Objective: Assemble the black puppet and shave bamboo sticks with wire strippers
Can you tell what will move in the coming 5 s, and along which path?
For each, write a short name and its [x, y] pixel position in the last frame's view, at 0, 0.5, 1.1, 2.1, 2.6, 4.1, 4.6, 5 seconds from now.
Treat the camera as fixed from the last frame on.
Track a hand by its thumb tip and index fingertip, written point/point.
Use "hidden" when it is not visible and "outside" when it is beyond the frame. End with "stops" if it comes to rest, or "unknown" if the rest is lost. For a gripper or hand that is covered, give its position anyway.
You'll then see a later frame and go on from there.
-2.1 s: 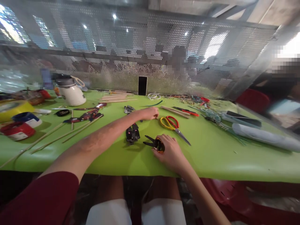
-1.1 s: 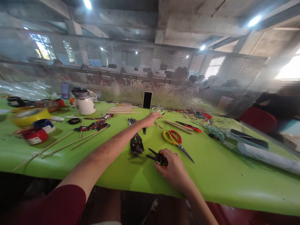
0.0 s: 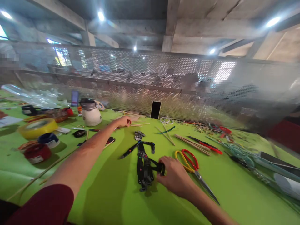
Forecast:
black wire strippers with orange-yellow handles: [160, 167] [157, 161] [158, 161] [157, 161] [157, 161] [165, 149] stops
right hand: [160, 175]/[159, 169] [158, 167]/[155, 158] [158, 166]/[155, 159] [158, 167]/[155, 160] [158, 166]/[156, 160] [157, 152]/[159, 152] stops

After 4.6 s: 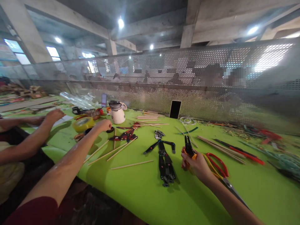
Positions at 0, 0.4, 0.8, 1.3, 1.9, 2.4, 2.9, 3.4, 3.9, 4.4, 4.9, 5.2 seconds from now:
black wire strippers with orange-yellow handles: [189, 149] [189, 150] [189, 151] [189, 151] [193, 148] [189, 151] [187, 157] [186, 159] [185, 159] stops
right hand: [180, 153]/[182, 153] [180, 153]/[182, 153] [180, 154]/[182, 153] [180, 155]/[182, 154] [184, 152]/[184, 151] [185, 154]/[186, 157] [182, 163]/[189, 172] [184, 168]/[188, 172] [179, 164]/[189, 171] [180, 164]/[187, 170] [179, 163]/[187, 168] [178, 163]/[186, 167]

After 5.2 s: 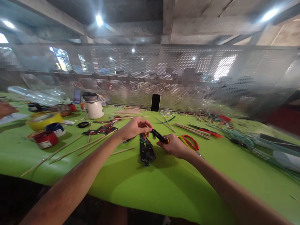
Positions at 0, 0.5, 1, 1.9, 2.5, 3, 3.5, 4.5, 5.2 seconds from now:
black wire strippers with orange-yellow handles: [162, 139] [163, 138] [163, 138] [162, 137] [163, 137] [163, 137] [163, 135] [184, 154] [176, 151]
thin bamboo stick: [117, 152] [117, 152] [117, 152] [117, 152] [117, 152] [117, 152] [125, 148] [92, 163] [102, 162]
left hand: [152, 130]/[153, 131] [153, 128]/[154, 130] [154, 128]/[154, 129] [153, 126]/[153, 127] [154, 126]/[154, 128] [154, 127]/[153, 127] [137, 140]/[137, 136] [146, 148]/[147, 149] [142, 150]/[145, 147]
right hand: [158, 144]/[165, 147] [158, 144]/[165, 147] [158, 143]/[166, 147] [154, 146]/[163, 147] [156, 143]/[165, 148] [156, 143]/[165, 148] [158, 133]/[166, 144] [182, 159]/[173, 145] [174, 153]/[170, 144]

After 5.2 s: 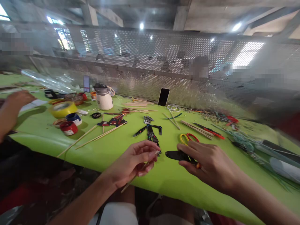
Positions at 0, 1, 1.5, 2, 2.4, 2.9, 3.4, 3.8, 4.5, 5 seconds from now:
black wire strippers with orange-yellow handles: [183, 157] [178, 166] [180, 168] [183, 169] [184, 173] [180, 168] [181, 175] [178, 181] [180, 184] [179, 185]
thin bamboo stick: [138, 174] [150, 168] [153, 168] [159, 165] [119, 168] [112, 175] [119, 167] [122, 163] [119, 173] [120, 169]
left hand: [155, 154]/[158, 151] [154, 164]/[154, 169] [156, 167]/[156, 168] [161, 168]/[159, 169] [157, 170]/[164, 169] [159, 167]/[161, 171] [154, 172]/[155, 177] [153, 179]/[156, 178] [155, 181]/[154, 184] [156, 183]/[151, 185]
right hand: [182, 159]/[178, 148] [176, 172]/[175, 156] [179, 174]/[178, 158] [182, 175]/[182, 158] [179, 175]/[176, 169] [179, 173]/[181, 158] [177, 177]/[179, 172] [174, 183]/[177, 183] [177, 187]/[178, 182] [176, 188]/[178, 186]

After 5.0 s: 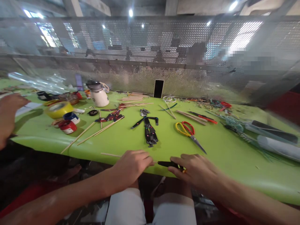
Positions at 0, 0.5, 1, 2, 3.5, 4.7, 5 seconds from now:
thin bamboo stick: [119, 156] [118, 160] [119, 157] [120, 157] [158, 163] [119, 160] [157, 163]
left hand: [153, 165]/[149, 168] [152, 162]/[147, 172] [152, 164]/[147, 167] [154, 161]/[148, 165] [158, 165]/[146, 175] [153, 164]/[147, 168] [157, 166]/[148, 177]
right hand: [170, 167]/[173, 167] [173, 170]/[172, 159] [167, 165]/[176, 182] [169, 163]/[177, 179] [176, 172]/[175, 158] [172, 168]/[180, 179] [174, 168]/[173, 158]

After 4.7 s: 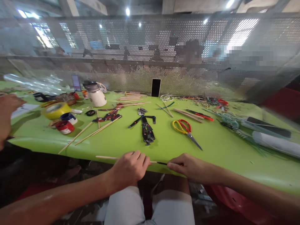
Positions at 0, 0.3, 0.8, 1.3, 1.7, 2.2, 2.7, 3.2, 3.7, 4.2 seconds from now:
black wire strippers with orange-yellow handles: [168, 164] [172, 160] [169, 163] [174, 161] [173, 164] [175, 165] [177, 171] [173, 168] [169, 169] [176, 175]
thin bamboo stick: [115, 158] [153, 161] [118, 155] [155, 164] [113, 163] [110, 165] [157, 177] [110, 167] [113, 157] [152, 179]
left hand: [149, 162]/[143, 165] [153, 163]/[145, 174] [152, 162]/[145, 163] [155, 166]/[145, 175] [151, 162]/[144, 167] [150, 166]/[145, 170] [159, 176]/[144, 194] [150, 166]/[143, 171] [147, 164]/[141, 168] [152, 179]/[135, 192]
right hand: [167, 165]/[176, 175] [170, 165]/[169, 155] [170, 164]/[178, 175] [172, 167]/[173, 155] [170, 166]/[174, 171] [172, 169]/[174, 166] [176, 180]/[174, 162] [171, 169]/[177, 179] [170, 170]/[179, 183] [176, 182]/[175, 164]

